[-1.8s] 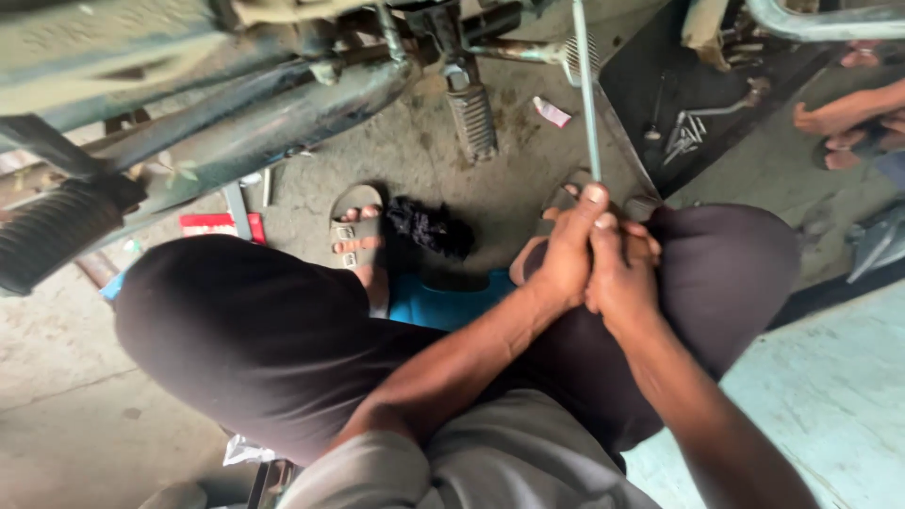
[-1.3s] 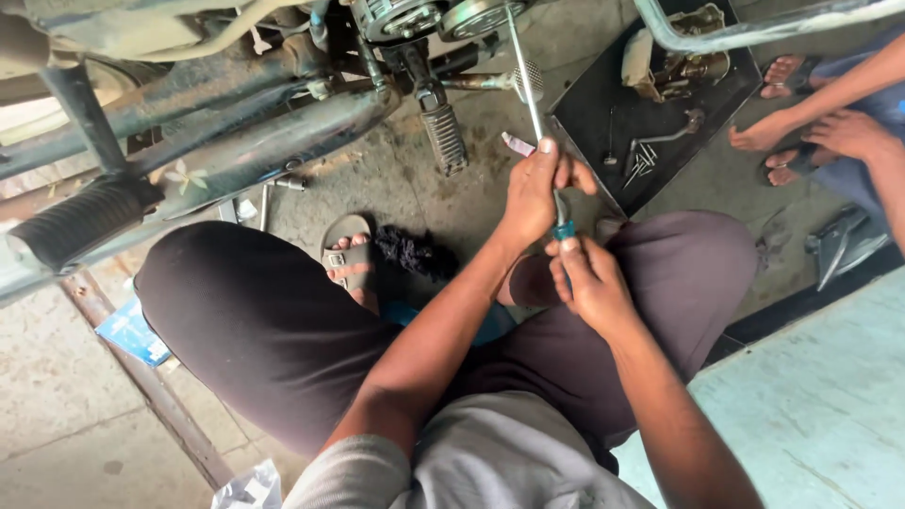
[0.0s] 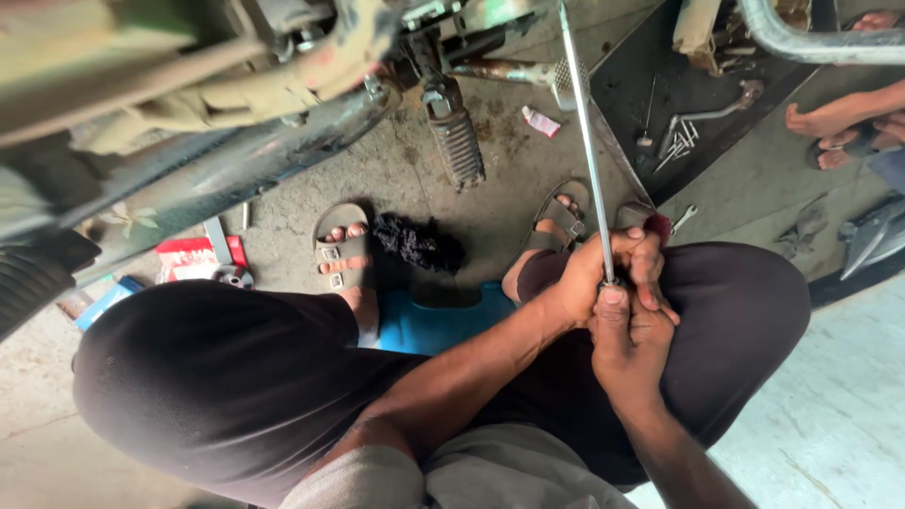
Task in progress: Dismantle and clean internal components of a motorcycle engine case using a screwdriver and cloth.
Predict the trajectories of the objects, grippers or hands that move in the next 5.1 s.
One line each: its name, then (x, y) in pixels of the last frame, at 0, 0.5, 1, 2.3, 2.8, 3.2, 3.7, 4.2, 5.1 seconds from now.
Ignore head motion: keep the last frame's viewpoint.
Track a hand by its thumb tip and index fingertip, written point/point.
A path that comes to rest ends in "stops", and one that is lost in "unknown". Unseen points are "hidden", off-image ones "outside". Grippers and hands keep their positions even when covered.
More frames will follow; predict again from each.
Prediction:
long screwdriver with teal and black handle: (595, 191) (593, 190) (582, 197) (598, 160) (581, 184) (579, 188) (561, 177) (558, 177) (551, 177)
left hand: (637, 230)/(634, 271) (507, 67)/(493, 48) outside (572, 105)/(599, 128) (576, 26)/(576, 41) (580, 16)/(586, 26) (567, 73)/(575, 85) (568, 69)/(576, 83) (557, 64)/(569, 77)
right hand: (609, 291)/(596, 308) (608, 283)/(590, 303) (598, 292)/(586, 327) (626, 248)/(599, 265) (602, 237)/(574, 251) (598, 242)/(565, 252) (573, 228)/(549, 233) (569, 235)/(540, 239) (555, 231)/(546, 230)

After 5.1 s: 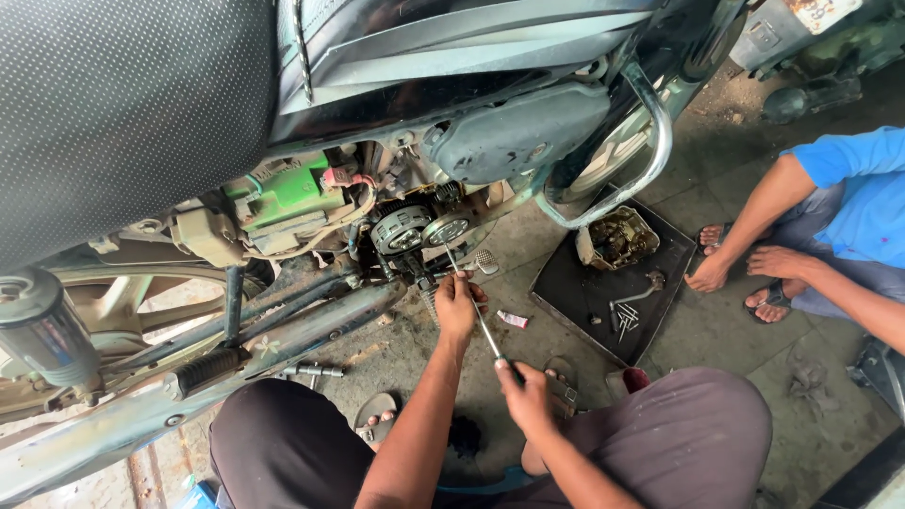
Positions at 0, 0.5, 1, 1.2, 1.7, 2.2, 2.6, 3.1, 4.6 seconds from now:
long screwdriver with teal and black handle: (485, 331) (486, 319) (479, 311) (478, 315) (476, 333) (474, 339) (468, 342) (459, 332) (496, 331)
left hand: (461, 272)/(474, 277) (479, 312)/(532, 337) (500, 319)/(515, 348) (477, 313)/(499, 333) (443, 269)/(449, 272) (439, 268)/(447, 275) (436, 268)/(446, 279) (457, 331)/(506, 361) (472, 272)/(472, 283)
right hand: (500, 363)/(500, 370) (500, 357)/(513, 353) (497, 351)/(506, 354) (499, 343)/(504, 354) (502, 379)/(502, 383) (497, 383)/(501, 378) (492, 387)/(487, 389) (483, 383)/(493, 384) (520, 366)/(513, 380)

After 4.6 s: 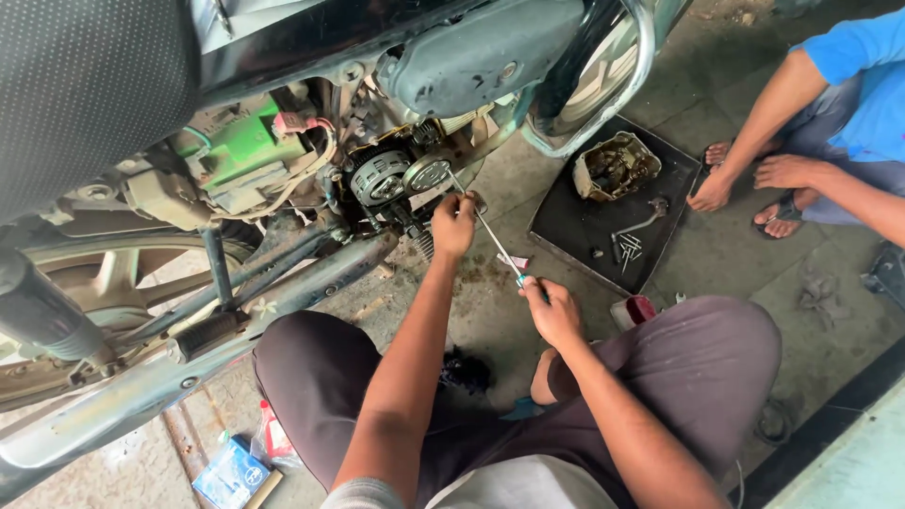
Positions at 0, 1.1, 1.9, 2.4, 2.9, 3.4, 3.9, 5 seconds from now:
long screwdriver with teal and black handle: (501, 249) (502, 247) (495, 243) (498, 231) (532, 250) (755, 394) (685, 436) hidden
left hand: (470, 193)/(472, 206) (460, 203)/(488, 215) (530, 248)/(551, 268) (529, 240)/(538, 264) (473, 212)/(475, 218) (423, 143)/(420, 145) (435, 124)/(432, 106) (455, 143)/(450, 137)
right hand: (527, 279)/(523, 293) (521, 282)/(535, 279) (525, 270)/(526, 257) (527, 262)/(530, 260) (559, 273)/(568, 281) (758, 392)/(761, 406) (758, 181)/(774, 227) (713, 326)/(707, 330)

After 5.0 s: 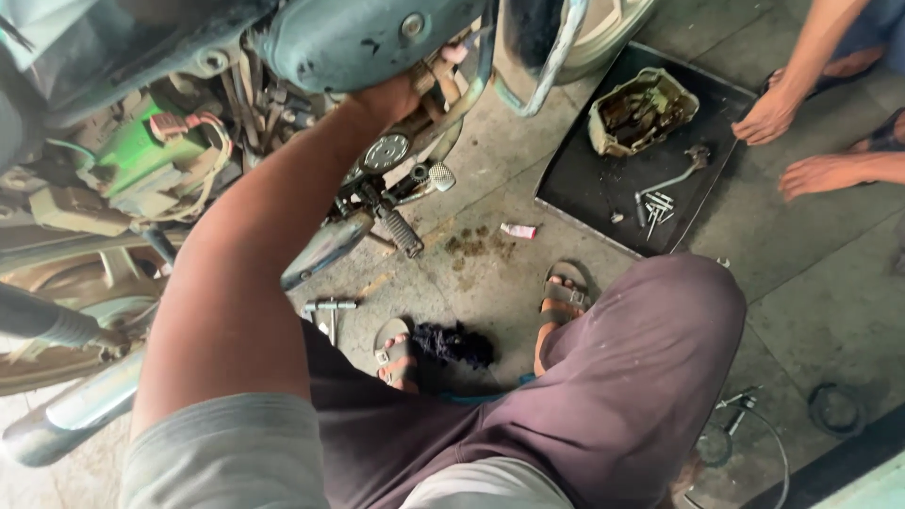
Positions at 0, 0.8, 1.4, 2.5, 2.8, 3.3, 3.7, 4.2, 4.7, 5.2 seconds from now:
black cloth rag: (451, 345) (451, 345) (451, 345) (469, 138) (440, 138) (451, 183) (390, 234) (425, 97) (542, 100) (416, 236)
left hand: (420, 102)/(417, 94) (422, 165)/(419, 165) (523, 292)/(514, 268) (391, 320)/(390, 303) (369, 300)/(368, 282) (334, 271)/(302, 227) (261, 219)/(322, 223) (319, 237)/(370, 238) (273, 234)/(298, 224) (295, 221)/(346, 236)
right hand: (745, 305)/(739, 309) (801, 381)/(807, 372) (782, 336)/(784, 327) (411, 157)/(431, 148) (397, 163)/(397, 141) (385, 191)/(389, 185) (298, 278)/(319, 248) (353, 154)/(347, 124) (451, 114)/(469, 105) (331, 270)/(326, 240)

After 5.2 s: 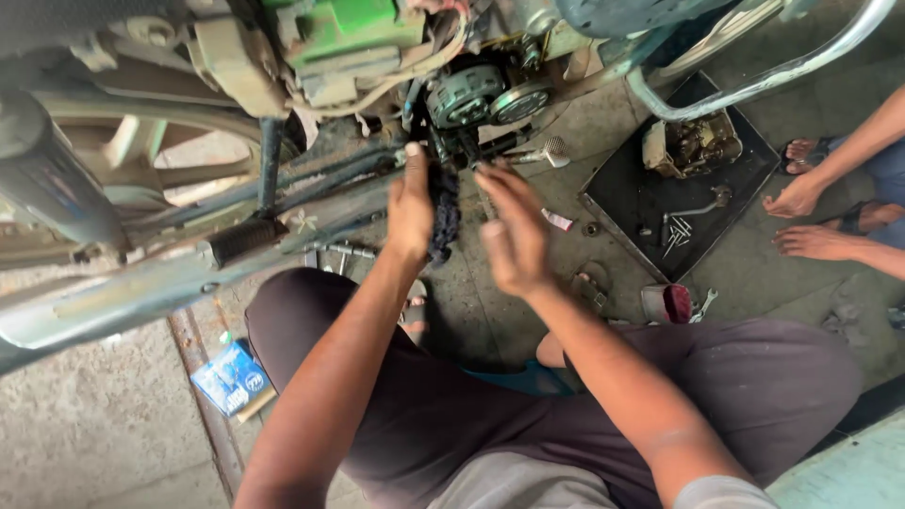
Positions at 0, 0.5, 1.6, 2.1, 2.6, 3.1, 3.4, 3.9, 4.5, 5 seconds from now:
black cloth rag: (443, 209) (502, 124) (450, 148) (458, 165) (480, 189) (520, 130) (453, 155) (493, 212) (547, 288) (469, 308)
left hand: (426, 151)/(450, 184) (483, 185)/(482, 174) (453, 176)/(459, 165) (417, 179)/(426, 164) (438, 197)/(437, 176) (471, 219)/(473, 206) (479, 213)/(483, 200) (610, 296)/(609, 260) (602, 307)/(585, 303) (522, 303)/(580, 295)
right hand: (491, 211)/(475, 180) (487, 117)/(508, 111) (433, 147)/(440, 139) (442, 150)/(448, 151) (491, 170)/(493, 164) (517, 127)/(518, 128) (469, 171)/(470, 169) (605, 247)/(605, 225) (639, 345)/(581, 337) (594, 370)/(580, 315)

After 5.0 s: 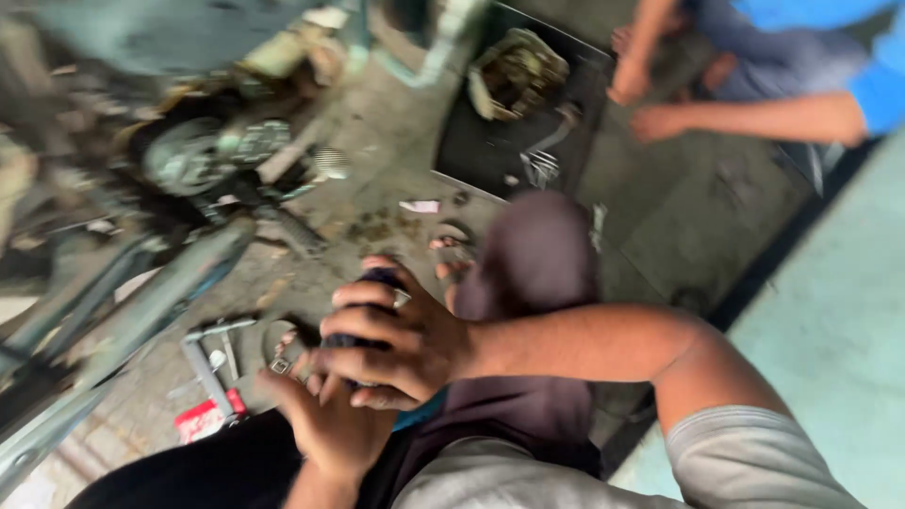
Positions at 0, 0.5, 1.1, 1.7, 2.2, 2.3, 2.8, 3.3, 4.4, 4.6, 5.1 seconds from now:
black cloth rag: (361, 318) (322, 390) (357, 343) (208, 259) (267, 193) (280, 96) (226, 93) (330, 57) (312, 153) (277, 280) (343, 309)
left hand: (270, 360)/(363, 306) (298, 444)/(284, 418) (312, 326)/(372, 293) (234, 256)/(242, 254) (244, 239)/(300, 219) (263, 238)/(301, 238) (324, 246)/(346, 249) (327, 257)/(330, 255) (316, 243)/(234, 201) (291, 246)/(272, 234) (357, 305)/(345, 295)
right hand: (351, 405)/(314, 355) (381, 379)/(374, 402) (373, 368)/(312, 337) (343, 257)/(338, 264) (294, 198)/(261, 179) (281, 116)/(274, 91) (208, 101)/(211, 85) (310, 56)/(315, 44) (317, 151)/(317, 140) (321, 265)/(278, 245) (493, 226)/(486, 220)

